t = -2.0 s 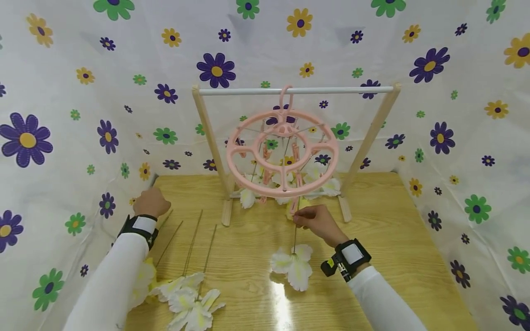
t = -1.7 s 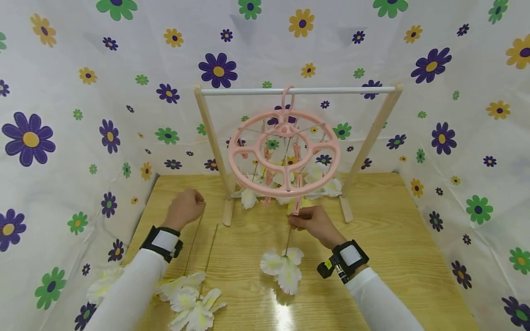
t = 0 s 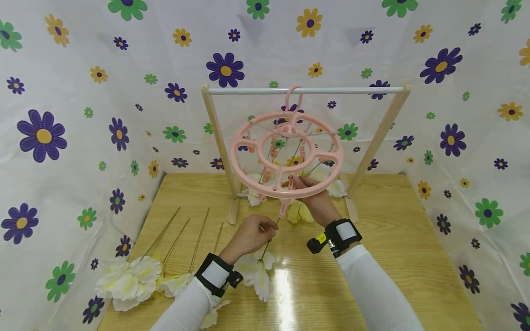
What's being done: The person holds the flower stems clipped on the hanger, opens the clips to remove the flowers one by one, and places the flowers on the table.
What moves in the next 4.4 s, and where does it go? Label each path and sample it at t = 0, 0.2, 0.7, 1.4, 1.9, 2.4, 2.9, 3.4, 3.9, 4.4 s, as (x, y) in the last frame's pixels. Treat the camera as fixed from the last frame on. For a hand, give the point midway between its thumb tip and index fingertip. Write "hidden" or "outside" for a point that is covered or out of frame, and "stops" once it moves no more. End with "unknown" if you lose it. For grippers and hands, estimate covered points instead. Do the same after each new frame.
white artificial flower: (258, 269) (256, 270) (231, 274) (176, 237) (167, 254) (179, 254) stops
white artificial flower: hidden hidden hidden hidden hidden hidden (326, 244) (283, 276) (276, 279) (270, 282)
left hand: (268, 226) (267, 226) (246, 233) (179, 196) (172, 208) (181, 209) (237, 222) (283, 227) (282, 230) (276, 232)
right hand: (281, 179) (281, 178) (287, 175) (286, 187) (317, 181) (316, 179) (309, 195) (285, 209) (286, 199) (290, 194)

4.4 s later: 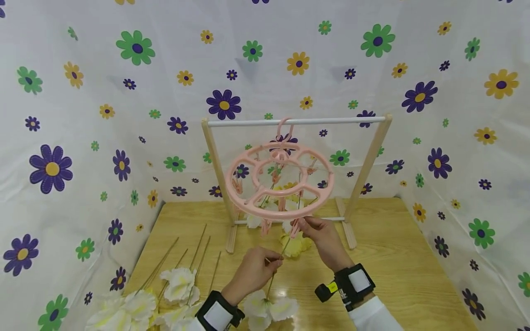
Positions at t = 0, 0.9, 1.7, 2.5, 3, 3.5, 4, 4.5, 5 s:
white artificial flower: (269, 308) (189, 265) (154, 273) (159, 268) (136, 269) stops
white artificial flower: hidden hidden hidden (311, 220) (310, 221) (325, 231) (290, 290) (252, 285) (235, 281)
left hand: (274, 256) (185, 209) (148, 222) (163, 229) (210, 244) (238, 261) (258, 268) (269, 246) (264, 241)
right hand: (286, 216) (291, 214) (299, 229) (325, 183) (317, 179) (326, 191) (307, 217) (286, 222) (282, 220)

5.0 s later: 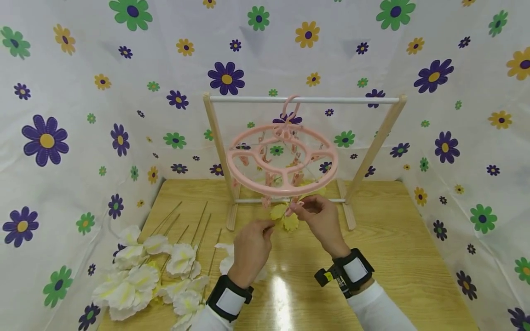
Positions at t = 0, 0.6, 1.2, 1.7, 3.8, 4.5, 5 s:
white artificial flower: (236, 260) (243, 272) (206, 241) (159, 238) (171, 230) stops
yellow artificial flower: (285, 216) (285, 216) (285, 216) (285, 216) hidden (270, 255) (236, 253)
left hand: (266, 223) (262, 223) (196, 203) (155, 186) (216, 227) (260, 227) (267, 214)
right hand: (285, 202) (278, 200) (299, 194) (298, 198) unknown

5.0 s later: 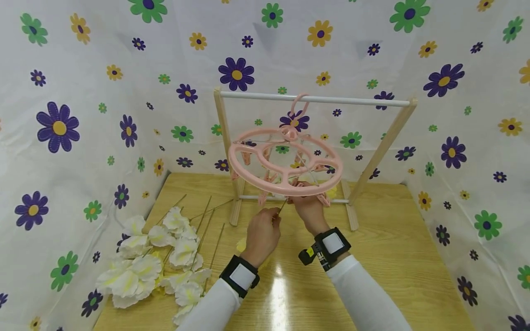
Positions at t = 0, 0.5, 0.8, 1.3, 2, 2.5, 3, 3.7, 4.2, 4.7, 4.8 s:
yellow artificial flower: (244, 246) (247, 251) (248, 252) (228, 271) (169, 229) (169, 244) (170, 246) (163, 240) stops
yellow artificial flower: hidden hidden hidden (309, 237) (309, 237) (309, 237) (326, 207) (325, 219) (293, 253) (271, 273) (271, 273)
left hand: (272, 211) (272, 213) (271, 214) (243, 223) (177, 181) (174, 198) (177, 200) (218, 205) (262, 225) (281, 224) (280, 223)
right hand: (280, 185) (287, 182) (289, 184) (292, 180) (287, 195) (318, 200) (329, 156) (325, 168) (306, 194) (291, 202) (291, 201)

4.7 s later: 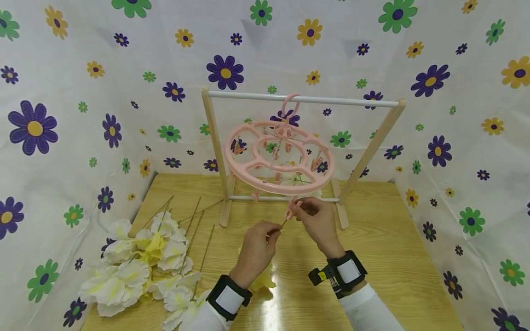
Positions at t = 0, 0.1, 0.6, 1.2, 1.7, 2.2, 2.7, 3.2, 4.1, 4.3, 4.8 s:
yellow artificial flower: (262, 276) (263, 276) (259, 280) (255, 282) (249, 271) (247, 271) (205, 256) (172, 233) (155, 232) (154, 230) (138, 213)
white artificial flower: hidden hidden hidden hidden hidden hidden hidden hidden (317, 190) (319, 190) (312, 216)
left hand: (273, 225) (271, 224) (269, 226) (265, 228) (252, 222) (250, 221) (207, 206) (174, 175) (152, 177) (159, 180) (194, 196)
right hand: (283, 202) (282, 202) (277, 203) (272, 205) (251, 202) (252, 197) (261, 194) (267, 200) (315, 173) (314, 175) (306, 184)

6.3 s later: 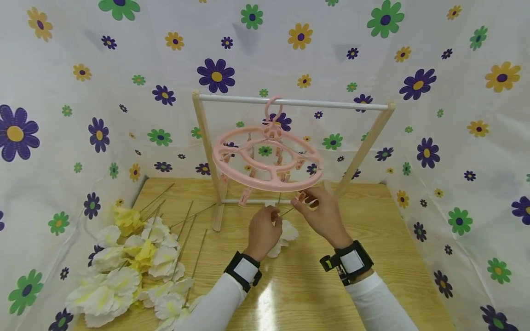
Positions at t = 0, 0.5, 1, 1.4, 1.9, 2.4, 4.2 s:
white artificial flower: (282, 237) (292, 227) (290, 262) (273, 280) (252, 287) (180, 247) (132, 226)
white artificial flower: (273, 210) (273, 210) (273, 210) (273, 210) (273, 210) (273, 210) (269, 225)
left hand: (272, 212) (273, 220) (274, 219) (276, 226) (262, 230) (181, 192) (188, 201)
right hand: (284, 195) (281, 199) (278, 208) (274, 205) (276, 207) (287, 199) (279, 177)

